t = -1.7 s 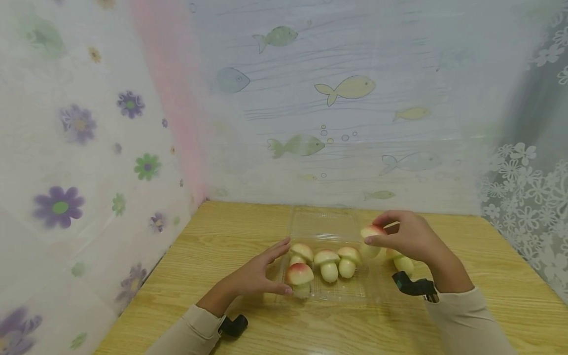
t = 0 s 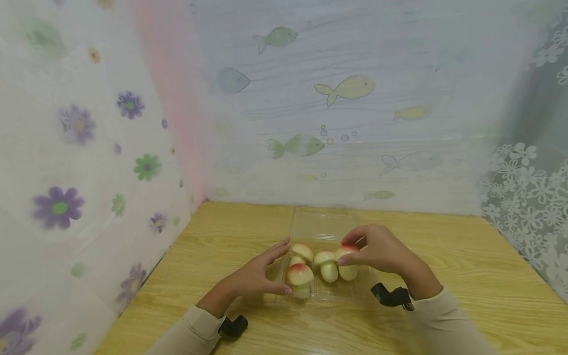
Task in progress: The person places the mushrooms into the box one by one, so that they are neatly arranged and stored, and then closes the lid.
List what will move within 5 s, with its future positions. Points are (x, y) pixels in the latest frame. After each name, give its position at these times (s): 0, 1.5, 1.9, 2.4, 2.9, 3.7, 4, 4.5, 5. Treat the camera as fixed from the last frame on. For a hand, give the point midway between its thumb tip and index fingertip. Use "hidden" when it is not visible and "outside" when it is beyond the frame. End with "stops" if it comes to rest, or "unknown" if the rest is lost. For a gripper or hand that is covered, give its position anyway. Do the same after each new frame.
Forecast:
red-capped toy mushroom: (347, 260) (328, 277) stops
right hand: (337, 253) (323, 278) (322, 280) (320, 281) (318, 280) (318, 281) (321, 275) (337, 253) (361, 236)

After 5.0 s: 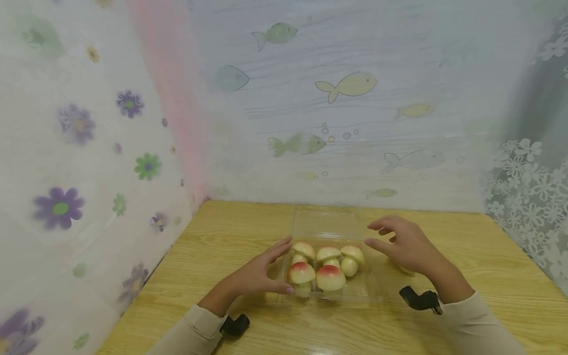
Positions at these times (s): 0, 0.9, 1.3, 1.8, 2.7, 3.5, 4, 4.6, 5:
red-capped toy mushroom: (403, 257) (403, 257) (403, 257) (402, 256) (403, 254) (400, 250) (396, 248) (389, 245) (386, 245)
right hand: (363, 235) (390, 229) (388, 237) (386, 243) (387, 241) (383, 237) (380, 235) (375, 233) (372, 234)

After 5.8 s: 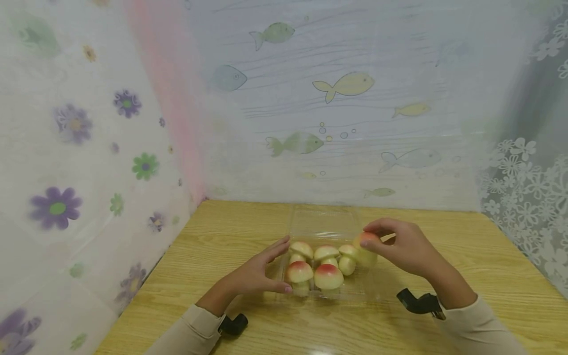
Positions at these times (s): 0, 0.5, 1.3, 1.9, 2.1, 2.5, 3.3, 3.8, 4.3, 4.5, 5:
red-capped toy mushroom: (367, 248) (359, 257) (352, 268) (352, 271) (352, 273) (353, 274) (353, 281) stops
right hand: (358, 237) (351, 246) (346, 256) (345, 263) (346, 264) (346, 266) (346, 269) (361, 238) stops

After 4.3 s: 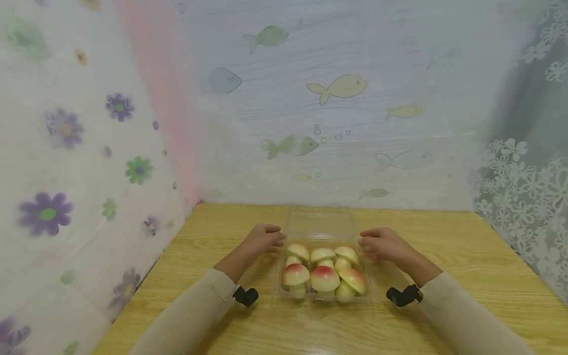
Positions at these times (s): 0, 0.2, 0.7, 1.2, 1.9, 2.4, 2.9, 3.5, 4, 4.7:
red-capped toy mushroom: (351, 283) (351, 283) (351, 283) (351, 283) (351, 283) (351, 283) (351, 283) (351, 283) (352, 276) (349, 270)
left hand: (281, 231) (282, 232) (282, 230) (282, 232) (281, 238) (277, 240) (278, 254) (277, 282) (278, 291) (279, 283)
right hand: (357, 237) (354, 238) (354, 237) (355, 237) (359, 240) (361, 243) (367, 248) (372, 286) (373, 293) (369, 289)

